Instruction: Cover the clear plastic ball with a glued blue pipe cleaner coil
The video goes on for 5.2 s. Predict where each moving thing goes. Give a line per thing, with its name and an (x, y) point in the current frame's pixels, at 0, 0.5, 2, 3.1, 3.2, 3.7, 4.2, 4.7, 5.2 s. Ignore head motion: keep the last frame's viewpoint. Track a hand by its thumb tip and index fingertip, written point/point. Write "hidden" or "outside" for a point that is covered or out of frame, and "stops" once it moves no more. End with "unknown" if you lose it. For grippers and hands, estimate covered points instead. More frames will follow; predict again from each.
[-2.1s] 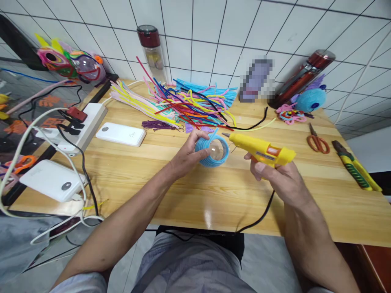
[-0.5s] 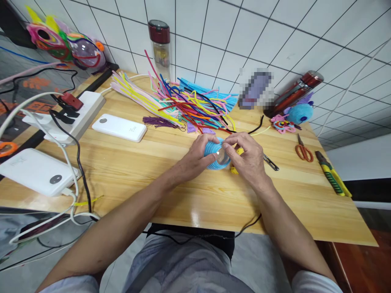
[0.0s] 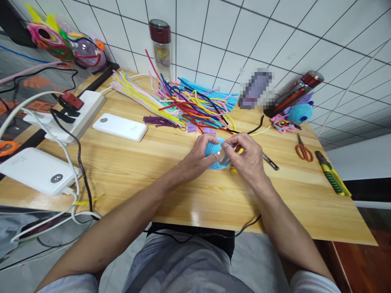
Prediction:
left hand: (218, 156)/(216, 144) (216, 152)/(212, 146) (215, 152)/(211, 149) (215, 150)/(207, 149) (214, 148)/(207, 149) (216, 151)/(209, 143) (213, 150)/(211, 146) (218, 153)/(215, 143) (216, 152)/(218, 142)
right hand: (224, 143)/(225, 148) (222, 146)/(224, 150) (226, 146)/(226, 152) (227, 149)/(222, 152) (227, 149)/(221, 152) (228, 150)/(222, 152) (227, 152)/(221, 155) (228, 152)/(222, 155) (230, 152)/(223, 154)

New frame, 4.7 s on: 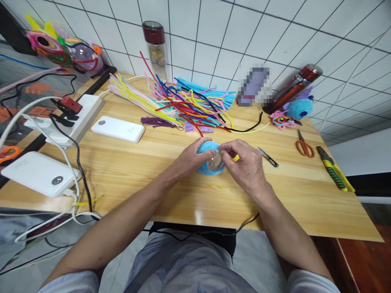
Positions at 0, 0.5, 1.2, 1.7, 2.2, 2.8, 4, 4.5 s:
left hand: (215, 151)/(212, 142) (212, 151)/(215, 140) (216, 160)/(216, 140) (217, 156)/(213, 141) (215, 154)/(208, 138) (215, 151)/(206, 140) (212, 151)/(203, 142) (208, 148)/(203, 141)
right hand: (224, 150)/(218, 153) (226, 150)/(220, 152) (229, 151)/(221, 153) (226, 151)/(221, 153) (224, 151)/(218, 151) (224, 156)/(215, 150) (219, 159)/(215, 152) (219, 160)/(215, 155)

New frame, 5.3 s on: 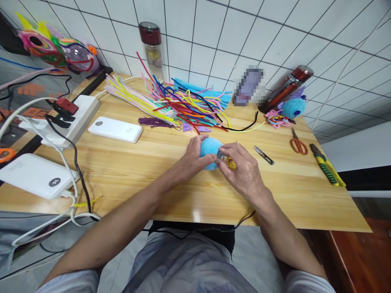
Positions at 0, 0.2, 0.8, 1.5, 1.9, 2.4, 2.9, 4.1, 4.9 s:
clear ball wrapped in blue pipe cleaner: (211, 154) (211, 154) (210, 155) (209, 154) (209, 151) (211, 145) (210, 139) stops
yellow hot glue gun: (231, 164) (231, 164) (231, 164) hidden hidden (238, 162) (250, 154) stops
left hand: (215, 158)/(209, 137) (213, 154)/(209, 137) (216, 155)/(208, 140) (216, 153)/(207, 140) (214, 151)/(206, 134) (212, 144)/(203, 130) (210, 139)/(200, 126) (211, 143)/(198, 123) (211, 145)/(197, 122)
right hand: (219, 158)/(215, 153) (217, 159)/(214, 153) (218, 161)/(214, 155) (217, 161)/(212, 154) (217, 160)/(212, 154) (241, 169)/(241, 159) (248, 164)/(247, 153) (246, 161)/(231, 161) (246, 165)/(231, 162)

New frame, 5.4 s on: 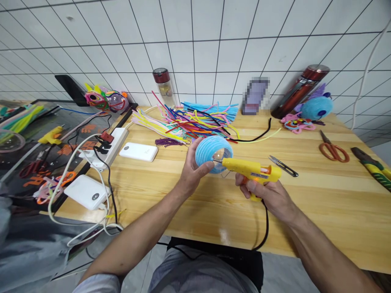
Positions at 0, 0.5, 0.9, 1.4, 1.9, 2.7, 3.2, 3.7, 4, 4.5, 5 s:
yellow hot glue gun: (252, 170) (252, 170) (252, 171) (253, 171) (254, 171) (255, 177) (252, 176) (248, 179) (247, 175) (246, 168) (246, 168)
left hand: (212, 161)/(202, 139) (212, 162)/(202, 140) (213, 162)/(203, 140) (213, 162)/(203, 140) (213, 162)/(204, 140) (212, 161)/(203, 144) (211, 157)/(202, 143) (215, 158)/(204, 145) (219, 162)/(205, 146) (221, 166)/(206, 145) (221, 165)/(206, 145)
right hand: (246, 180)/(237, 181) (247, 180)/(242, 187) (247, 180)/(244, 188) (247, 179)/(247, 192) (249, 180)/(243, 187) (243, 184)/(243, 175) (254, 187)/(257, 172) (252, 185)/(255, 173) (224, 183)/(219, 169) (219, 182)/(214, 165) (217, 183)/(216, 160)

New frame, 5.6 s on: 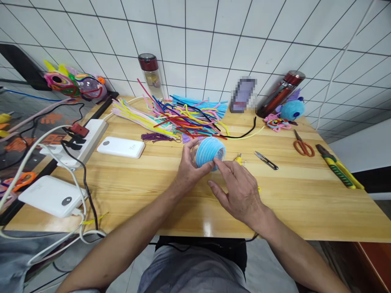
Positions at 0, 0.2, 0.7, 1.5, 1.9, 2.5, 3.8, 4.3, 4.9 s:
small black thread snips: (266, 160) (266, 160) (266, 160) (266, 160) (266, 160) (266, 160) (241, 156) (231, 161) (229, 162)
left hand: (217, 161)/(199, 141) (216, 161)/(199, 141) (210, 157)/(203, 143) (209, 156)/(209, 145) (210, 159)/(210, 144) (208, 156)/(207, 145) (211, 158)/(201, 140) stops
right hand: (210, 179)/(212, 158) (213, 179)/(214, 159) (216, 175)/(233, 140) (209, 174)/(232, 139) (206, 171)/(230, 141) (209, 172)/(236, 138) (250, 157)/(241, 159) (231, 161)/(231, 167) (228, 164)/(228, 167)

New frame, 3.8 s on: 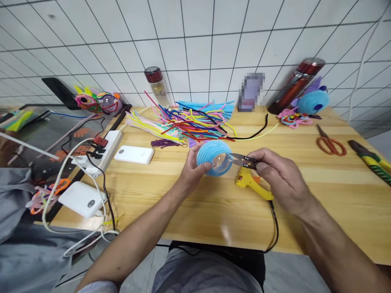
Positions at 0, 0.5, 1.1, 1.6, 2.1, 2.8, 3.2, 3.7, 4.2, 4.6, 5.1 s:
small black thread snips: (244, 161) (235, 166) stops
right hand: (254, 162)/(244, 164) (235, 166)/(236, 172) (233, 169)/(233, 172) (232, 168)/(235, 173) stops

